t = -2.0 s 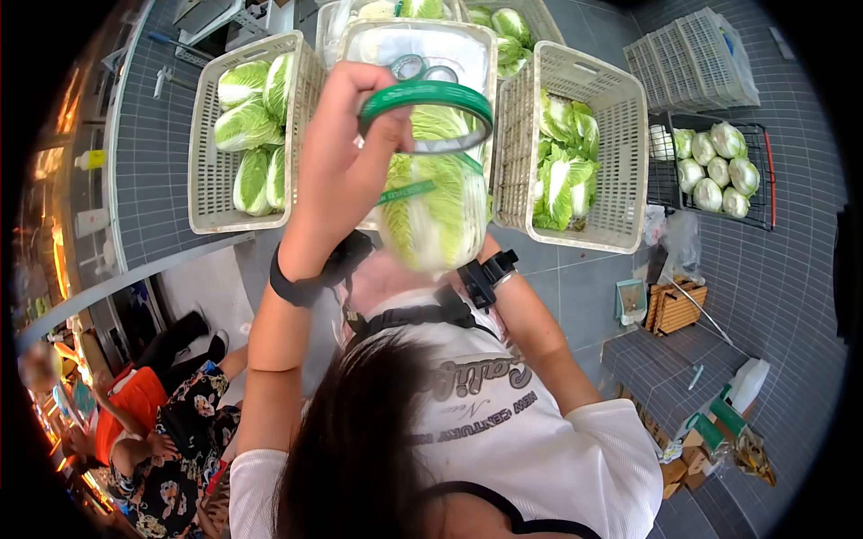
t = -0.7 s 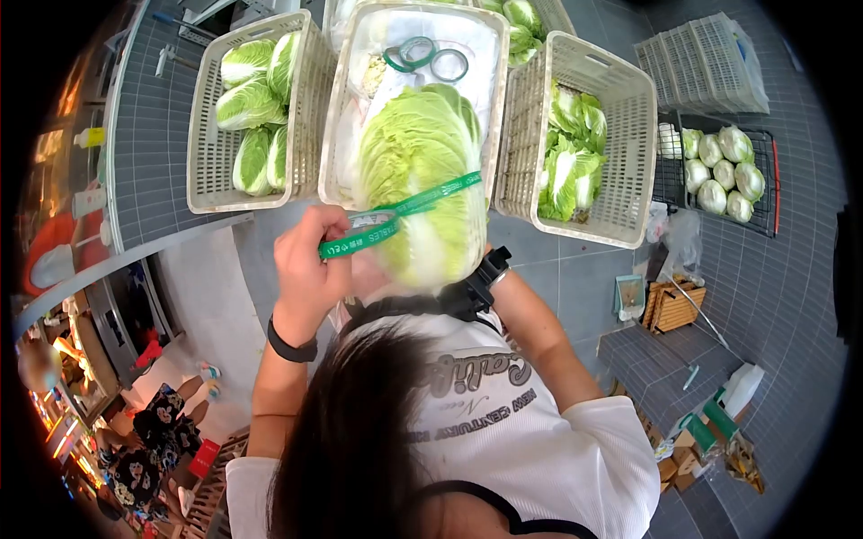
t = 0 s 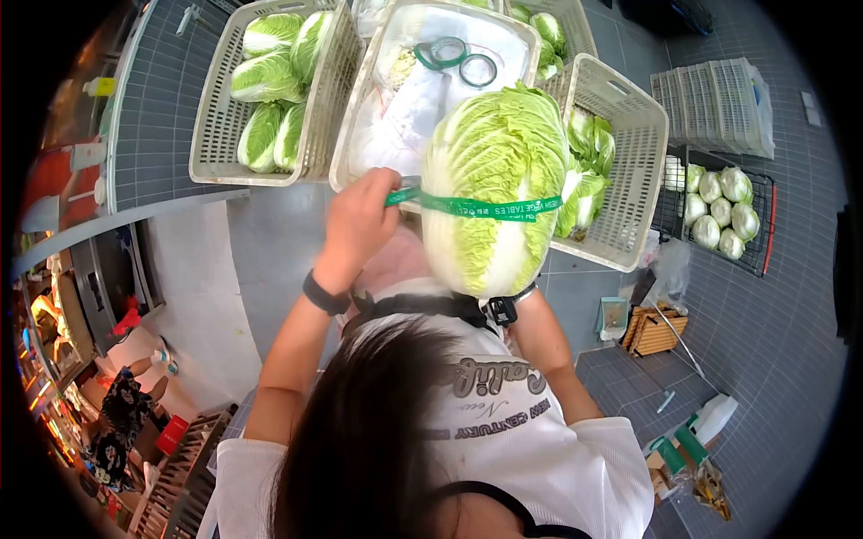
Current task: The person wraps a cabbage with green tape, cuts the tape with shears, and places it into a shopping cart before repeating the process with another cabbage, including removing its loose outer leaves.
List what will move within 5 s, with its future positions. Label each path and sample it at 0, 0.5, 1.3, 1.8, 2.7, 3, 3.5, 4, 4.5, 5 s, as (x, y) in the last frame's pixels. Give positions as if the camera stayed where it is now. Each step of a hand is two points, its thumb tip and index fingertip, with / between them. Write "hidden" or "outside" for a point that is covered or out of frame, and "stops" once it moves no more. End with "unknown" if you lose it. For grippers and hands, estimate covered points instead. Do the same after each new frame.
large napa cabbage: (494, 191) (498, 186) (371, 139) (309, 128) (373, 136) (336, 137) (413, 136) (402, 123) (403, 113) (427, 142)
green tape roll: (402, 197) (402, 173) (450, 186) (485, 172) (561, 198) (578, 193) (496, 158) (566, 100) (541, 43) (370, 36)
left hand: (390, 196)/(393, 185) (403, 200)/(379, 147) (350, 157)/(391, 152) (322, 150)/(379, 143) (364, 156)/(397, 147) (335, 155)/(364, 140) (373, 158)/(402, 144) (352, 132)/(401, 126) (342, 125)/(397, 119) (398, 135)/(419, 114)
right hand: (500, 204)/(477, 188) (499, 198)/(477, 181) (437, 193)/(444, 147) (480, 174)/(483, 170) (570, 202)/(576, 203) (582, 199)/(588, 195) (492, 163)/(497, 153) (608, 101)/(616, 101) (627, 51)/(617, 41) outside

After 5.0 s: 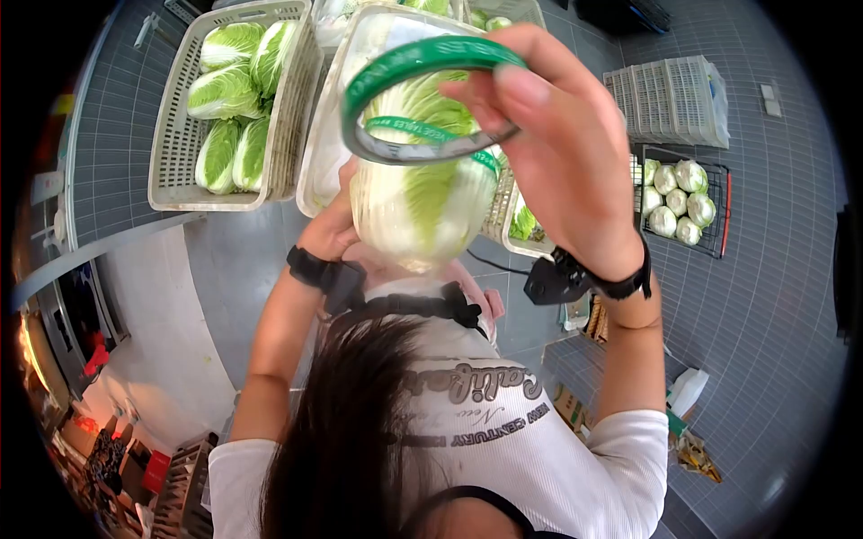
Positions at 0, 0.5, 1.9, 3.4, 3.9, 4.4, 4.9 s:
large napa cabbage: (422, 175) (422, 177) (483, 182) (469, 203) (462, 203) (469, 207) (474, 216)
green tape roll: (434, 100) (338, 102) (502, 256) (493, 195) (394, 195) (372, 212) (374, 219)
left hand: (396, 171)/(410, 144) (372, 134)/(415, 141) (460, 234)/(468, 152) (491, 189)/(455, 165) (374, 186)/(353, 179) (378, 215)/(356, 207) (384, 219)/(371, 230)
right hand: (521, 74)/(463, 54) (361, 75)/(324, 80) (533, 197)/(487, 180) (521, 202)/(467, 191) (501, 199)/(454, 194) (494, 218)/(452, 214) (494, 226)/(452, 222)

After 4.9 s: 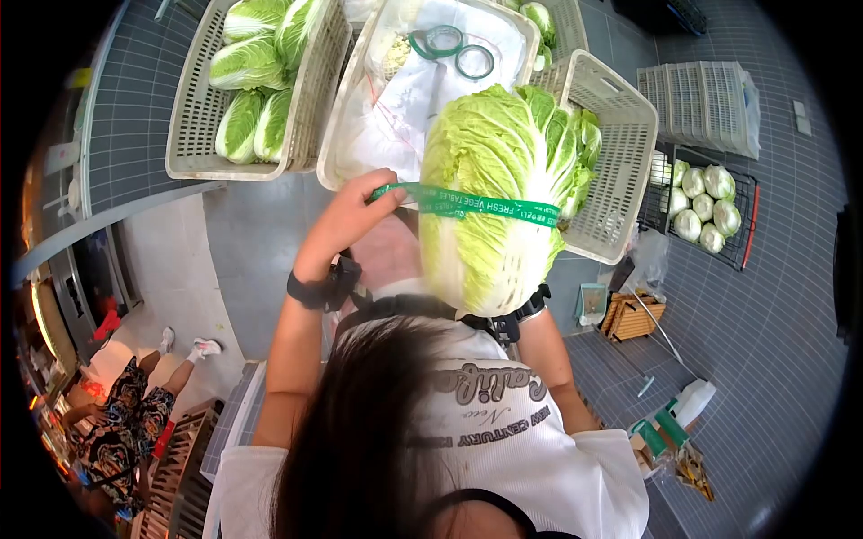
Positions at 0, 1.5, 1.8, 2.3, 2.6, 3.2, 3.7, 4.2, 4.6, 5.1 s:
large napa cabbage: (499, 199) (342, 168) (303, 143) (352, 105) (385, 88) (359, 92) (375, 97) (376, 100) (384, 98) (383, 111)
green tape roll: (394, 194) (388, 172) (372, 161) (336, 135) (380, 139) (357, 146) (358, 140) (356, 134) (398, 132) (404, 119)
small black shears: hidden (489, 129) (482, 138) (480, 135) (474, 136) (422, 142) (415, 144) (426, 157) (424, 165) (433, 148)
left hand: (404, 194)/(390, 205) (311, 192)/(338, 185) (283, 165)/(323, 150) (349, 116)/(396, 113) (376, 104)/(420, 101) (353, 112)/(390, 109) (368, 116)/(401, 116) (383, 110)/(410, 111) (373, 117)/(404, 113) (375, 133)/(404, 129)
right hand: (519, 212)/(476, 204) (461, 141)/(467, 140) (476, 147)/(483, 142) (481, 147)/(486, 142) (486, 141)/(463, 143) (446, 143)/(436, 161) (451, 141)/(433, 152) (478, 135)/(461, 146) (477, 145)/(455, 139) (495, 126)/(474, 127)

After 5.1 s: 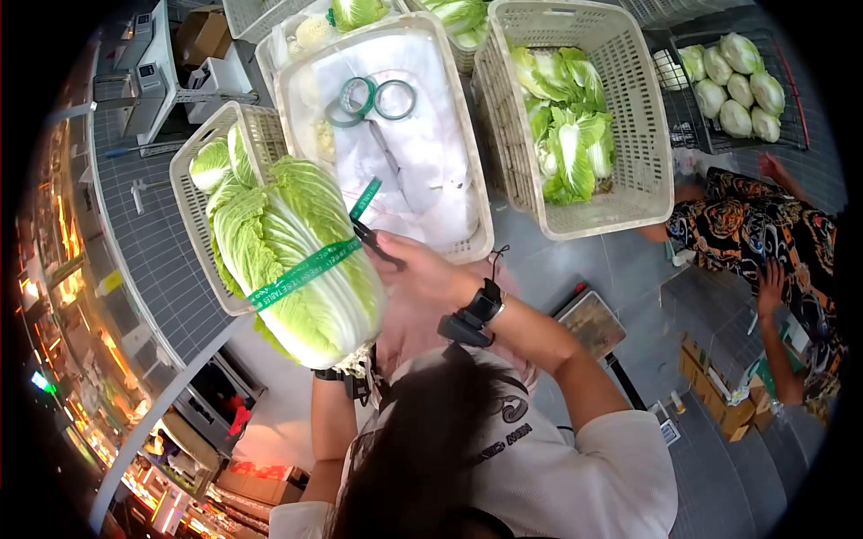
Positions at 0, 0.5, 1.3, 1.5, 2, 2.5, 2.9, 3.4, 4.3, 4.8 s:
large napa cabbage: (299, 263) (308, 262) (328, 289) (345, 282) (444, 323) (562, 436) (612, 460) (607, 422) (669, 294) (741, 252)
green tape roll: (365, 198) (350, 208) stops
small black shears: (375, 244) (403, 194) (417, 199) stops
left hand: (302, 287)/(327, 260) (321, 270)/(345, 250) (324, 281)/(349, 257) (344, 292)/(367, 273) (414, 347)/(419, 315) (529, 433)/(538, 402) (591, 454)/(609, 439) (598, 413)/(605, 392) (628, 272)/(627, 262) (725, 231)/(718, 224)
right hand: (378, 232)/(361, 244) (409, 200)/(402, 206) (382, 258)/(382, 263) (409, 271)/(409, 273) (497, 332)/(464, 308) (585, 447)/(577, 438) (621, 471)/(621, 462) (634, 449)/(635, 422) (715, 335)/(706, 300) (764, 271)/(756, 252)

